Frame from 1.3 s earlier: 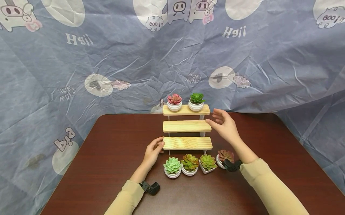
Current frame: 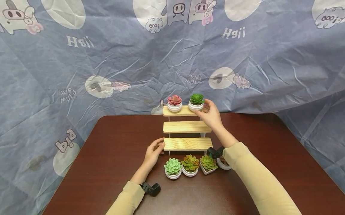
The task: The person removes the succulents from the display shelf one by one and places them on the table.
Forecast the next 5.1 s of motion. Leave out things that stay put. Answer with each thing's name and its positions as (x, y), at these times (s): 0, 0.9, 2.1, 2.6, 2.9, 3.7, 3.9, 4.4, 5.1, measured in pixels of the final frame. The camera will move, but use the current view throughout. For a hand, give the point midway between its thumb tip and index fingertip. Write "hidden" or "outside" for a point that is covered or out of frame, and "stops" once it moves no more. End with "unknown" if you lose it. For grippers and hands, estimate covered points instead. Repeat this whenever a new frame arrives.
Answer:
dark green succulent in round white pot: (196, 102) (197, 103) (212, 112) (219, 117) (221, 121) (229, 131) (233, 133) (237, 139) (242, 145)
right hand: (204, 104) (202, 104) (217, 113) (223, 119) (226, 123) (234, 133) (238, 135) (243, 142) (247, 148)

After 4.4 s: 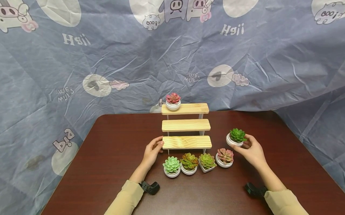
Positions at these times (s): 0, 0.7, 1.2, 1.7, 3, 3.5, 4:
dark green succulent in round white pot: (236, 137) (241, 143) (242, 147) stops
right hand: (242, 140) (246, 146) (247, 150) (246, 151) (245, 140) (240, 130) (227, 122)

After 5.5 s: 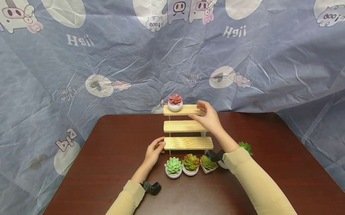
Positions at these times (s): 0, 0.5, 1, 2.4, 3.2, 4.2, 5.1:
pink succulent in round white pot: (175, 103) (175, 103) (175, 103) (176, 103) (183, 105) (195, 113) (207, 124)
right hand: (197, 108) (193, 105) (186, 105) (180, 103) (188, 106) (200, 116) (212, 126)

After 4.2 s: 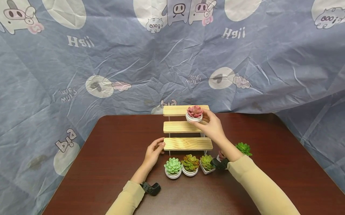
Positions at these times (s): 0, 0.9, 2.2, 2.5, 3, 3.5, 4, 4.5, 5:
pink succulent in round white pot: (195, 114) (206, 125) (223, 139) (224, 142) (228, 148) (234, 153) (241, 156) (247, 161) (247, 166)
right hand: (199, 116) (211, 126) (229, 141) (230, 145) (233, 151) (239, 155) (246, 160) (251, 165) (253, 169)

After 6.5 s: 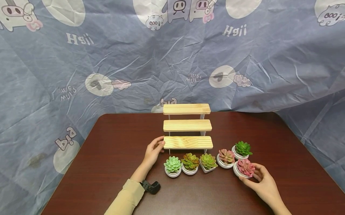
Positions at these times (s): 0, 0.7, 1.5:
right hand: (249, 171) (250, 170) (251, 160)

